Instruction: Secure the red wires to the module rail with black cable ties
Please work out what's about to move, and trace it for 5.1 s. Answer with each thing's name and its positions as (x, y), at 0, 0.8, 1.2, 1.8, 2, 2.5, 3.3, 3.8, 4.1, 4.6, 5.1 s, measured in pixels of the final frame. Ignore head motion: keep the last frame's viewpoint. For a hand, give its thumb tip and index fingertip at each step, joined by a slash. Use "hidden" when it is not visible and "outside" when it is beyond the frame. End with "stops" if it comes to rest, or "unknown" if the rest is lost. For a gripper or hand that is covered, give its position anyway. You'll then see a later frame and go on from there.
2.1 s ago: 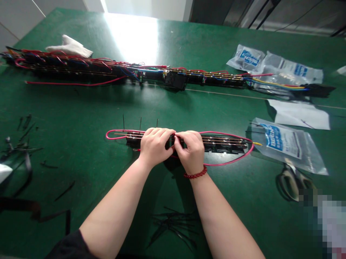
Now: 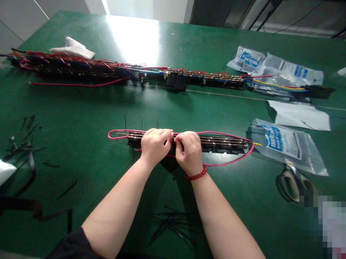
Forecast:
right hand: (178, 140)/(174, 142) (179, 141)/(175, 143) (178, 139)/(176, 139) (179, 138)/(176, 137) (178, 139)/(175, 137) (174, 139)/(171, 135) (175, 139)/(174, 137) (174, 139)/(173, 136) (178, 139)/(179, 136) (183, 137)/(183, 137) (176, 145)/(181, 137)

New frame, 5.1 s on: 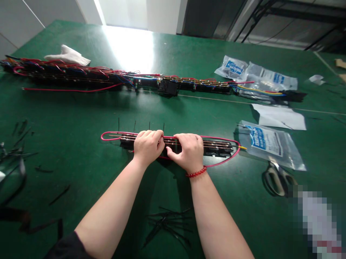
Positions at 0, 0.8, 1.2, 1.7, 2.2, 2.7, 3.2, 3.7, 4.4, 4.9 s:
short black module rail with red wires: (176, 145) (171, 142) (170, 142) (170, 142) (167, 142) (161, 141) (161, 142) (161, 142) (159, 141) (157, 142)
left hand: (162, 137)/(163, 137) (172, 142)/(169, 133) (171, 142)/(169, 135) (168, 142)/(169, 134) (165, 141)/(167, 135) (159, 140)/(162, 135) (166, 139)/(164, 135) (167, 140)/(164, 134) (166, 138)/(163, 135) (165, 138)/(163, 135)
right hand: (168, 146)/(174, 139) (167, 143)/(168, 135) (168, 143)/(170, 132) (170, 143)/(169, 132) (167, 144)/(168, 132) (165, 142)/(173, 133) (166, 141)/(172, 135) (167, 141)/(172, 135) (229, 144)/(228, 142) (224, 144)/(227, 145)

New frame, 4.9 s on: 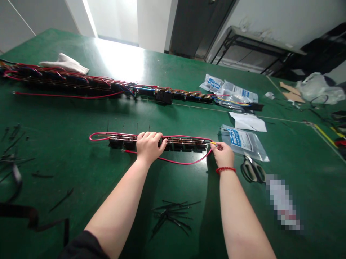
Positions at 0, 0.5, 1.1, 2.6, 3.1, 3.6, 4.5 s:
left hand: (166, 139)/(163, 137) (168, 139)/(163, 138) (168, 140)/(163, 138) (168, 139)/(163, 138) (168, 139)/(163, 138) (168, 140)/(163, 138) (178, 166)/(173, 162)
right hand: (212, 144)/(214, 145) (213, 144)/(215, 145) (218, 147)/(217, 138) (186, 145)/(187, 138) (177, 145)/(180, 137) stops

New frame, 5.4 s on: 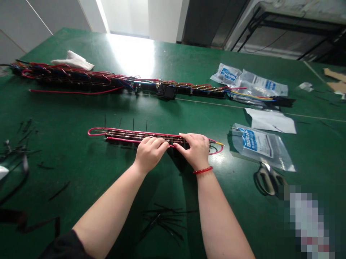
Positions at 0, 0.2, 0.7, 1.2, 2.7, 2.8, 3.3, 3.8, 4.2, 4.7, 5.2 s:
bunch of black cable ties: (163, 217) (163, 217) (163, 217) (163, 217) (163, 217) (163, 217) (163, 217) (163, 217) (163, 217) (162, 219) (145, 213)
left hand: (168, 146)/(167, 144) (165, 141)/(164, 140) (163, 140)/(163, 140) (163, 140)/(161, 143) (167, 140)/(165, 132) (167, 140)/(165, 132) stops
right hand: (174, 143)/(179, 135) (173, 145)/(179, 135) (175, 142)/(179, 135) (175, 143)/(179, 135) (175, 142)/(180, 136) (175, 142)/(180, 136) (175, 142)/(179, 137) (174, 142)/(179, 136) (173, 149)/(182, 133) (160, 227)/(164, 194) (134, 230)/(137, 194)

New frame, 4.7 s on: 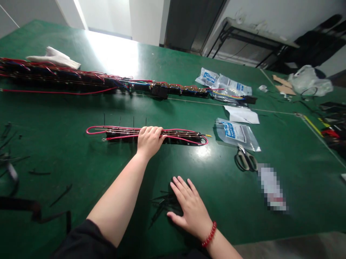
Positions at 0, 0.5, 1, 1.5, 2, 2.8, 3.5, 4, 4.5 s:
short black module rail with red wires: (154, 136) (154, 136) (153, 136) (154, 137) (153, 136) (154, 136) (159, 135) (159, 133) (161, 133)
bunch of black cable ties: (169, 204) (155, 201) (155, 166) (166, 164) (166, 161) stops
single black cable tie: hidden hidden hidden hidden hidden (180, 140) (173, 126) (175, 125) (180, 124)
left hand: (166, 135)/(163, 131) (166, 136)/(163, 131) (165, 135)/(163, 131) (165, 135)/(163, 131) (165, 135)/(163, 130) (166, 135)/(163, 130) (166, 134)/(164, 129) (153, 131)/(155, 126) (164, 134)/(160, 128)
right hand: (168, 211)/(169, 182) (147, 216)/(145, 186) (155, 168)/(149, 160) (173, 166)/(171, 160) (163, 152)/(163, 151) (180, 139)/(179, 140) (175, 128)/(171, 124) (177, 127)/(173, 123) (181, 127)/(178, 122)

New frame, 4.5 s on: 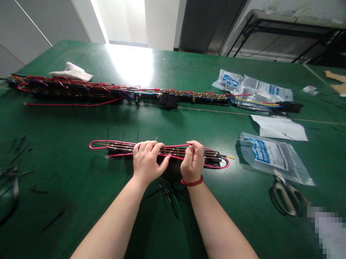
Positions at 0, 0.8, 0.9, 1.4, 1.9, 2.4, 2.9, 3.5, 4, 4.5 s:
single black cable tie: (188, 145) (181, 145) (181, 144) (169, 153) (163, 158) (163, 157) (166, 154) (167, 153) (163, 154) (162, 155)
left hand: (168, 155)/(164, 146) (168, 152)/(162, 144) (168, 152)/(162, 144) (166, 152)/(162, 143) (162, 152)/(162, 142) (161, 153)/(163, 143) (164, 152)/(163, 142) (166, 152)/(163, 142) (161, 153)/(163, 147) (160, 154)/(164, 150)
right hand: (189, 148)/(186, 142) (182, 146)/(181, 142) (183, 145)/(182, 142) (170, 155)/(169, 156) (165, 160)/(161, 161) (165, 160)/(160, 162) (167, 158)/(163, 160) (169, 154)/(167, 154) (166, 155)/(163, 158) (165, 156)/(163, 161)

